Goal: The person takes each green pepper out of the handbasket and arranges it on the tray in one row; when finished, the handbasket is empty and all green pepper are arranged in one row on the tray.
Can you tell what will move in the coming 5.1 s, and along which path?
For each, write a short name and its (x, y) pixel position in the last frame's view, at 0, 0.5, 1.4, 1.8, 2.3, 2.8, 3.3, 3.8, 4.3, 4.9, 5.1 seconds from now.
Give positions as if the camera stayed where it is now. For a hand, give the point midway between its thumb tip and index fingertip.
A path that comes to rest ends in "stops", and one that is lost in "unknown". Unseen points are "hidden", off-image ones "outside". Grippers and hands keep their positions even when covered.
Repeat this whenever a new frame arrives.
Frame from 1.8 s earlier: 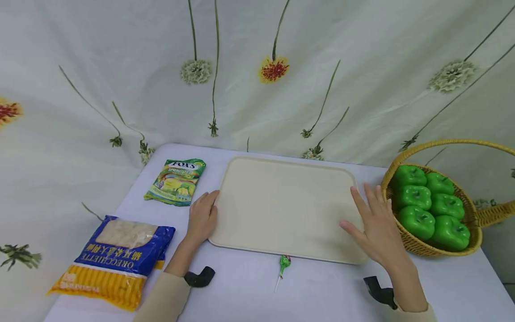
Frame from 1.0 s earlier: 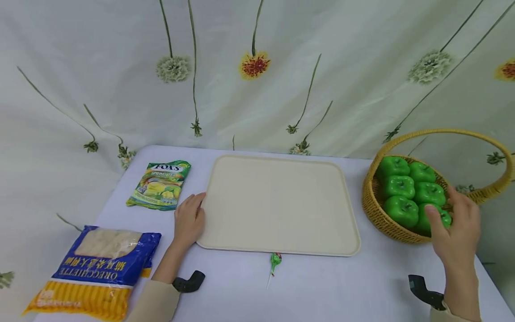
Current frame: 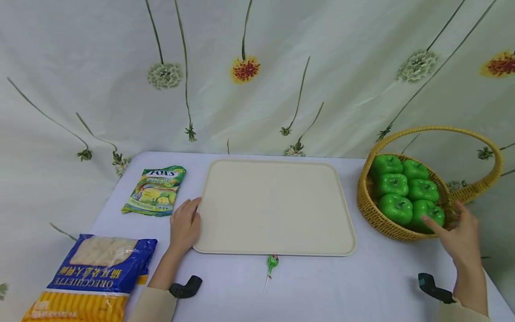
green bell pepper: (427, 216) (427, 216) (429, 216) (428, 216) (428, 216) (435, 209) (437, 196) (382, 175) (274, 166) (216, 174) (212, 179)
right hand: (430, 209) (428, 210) (422, 211) (422, 211) (421, 211) (431, 204) (435, 193) (377, 171) (265, 163) (204, 170) (200, 175)

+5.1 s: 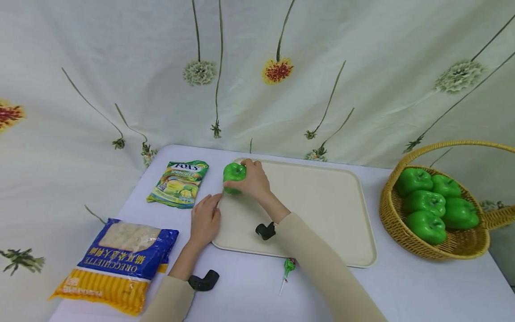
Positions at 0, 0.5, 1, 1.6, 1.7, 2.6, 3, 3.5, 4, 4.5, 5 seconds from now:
right hand: (224, 172) (224, 178) (222, 176) (254, 178) (274, 184) (433, 212) (434, 212) (427, 215) (417, 219) (415, 220) (428, 217)

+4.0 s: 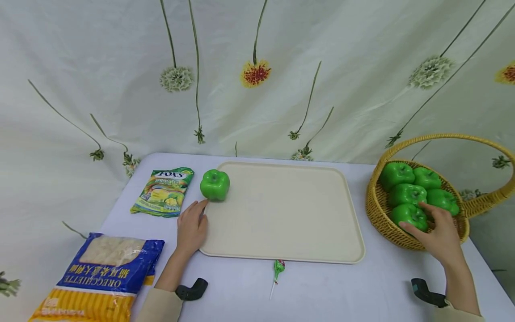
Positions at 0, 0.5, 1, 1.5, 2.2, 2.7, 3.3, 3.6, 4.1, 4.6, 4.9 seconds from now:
green bell pepper: (409, 218) (408, 219) (416, 218) (423, 204) (304, 176) (251, 176) (245, 185) stops
right hand: (400, 213) (398, 214) (410, 211) (418, 195) (291, 170) (236, 171) (233, 183) (232, 184) (231, 184) (236, 181) (250, 183)

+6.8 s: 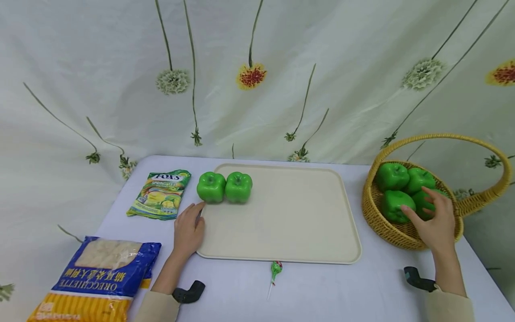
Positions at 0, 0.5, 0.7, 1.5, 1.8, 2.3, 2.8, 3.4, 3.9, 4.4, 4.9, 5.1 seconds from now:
green bell pepper: (398, 206) (398, 206) (398, 206) (396, 207) (395, 205) (393, 203) (396, 200) (415, 189) (363, 184) (280, 185) (269, 189) (267, 189)
right hand: (402, 197) (398, 199) (395, 201) (385, 207) (387, 207) (387, 205) (388, 200) (409, 188) (354, 181) (271, 182) (260, 185) (258, 185)

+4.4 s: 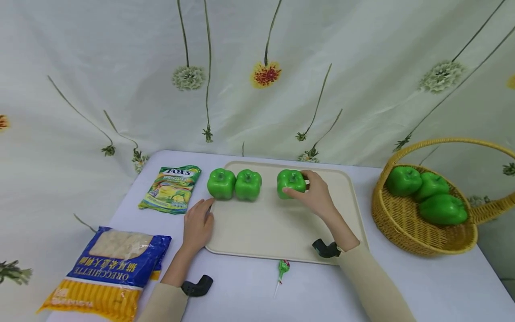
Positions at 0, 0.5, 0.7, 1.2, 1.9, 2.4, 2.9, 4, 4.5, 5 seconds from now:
green bell pepper: (291, 184) (279, 188) (277, 188) stops
right hand: (282, 181) (270, 184) (268, 184) (266, 185) (302, 197) (407, 194) (454, 199) (442, 204) stops

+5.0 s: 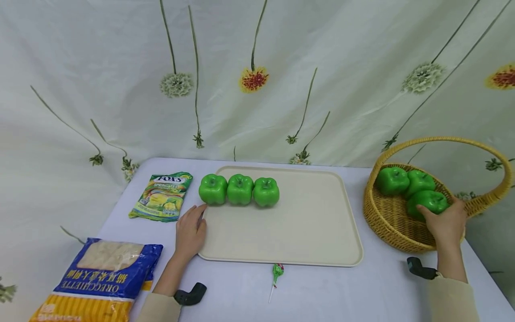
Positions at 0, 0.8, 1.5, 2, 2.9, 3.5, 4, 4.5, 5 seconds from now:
green bell pepper: (427, 205) (445, 197) (361, 185) (308, 183) (293, 192) stops
right hand: (429, 201) (439, 195) (356, 182) (298, 178) (285, 189) (282, 191) (283, 189) (300, 189) (369, 182)

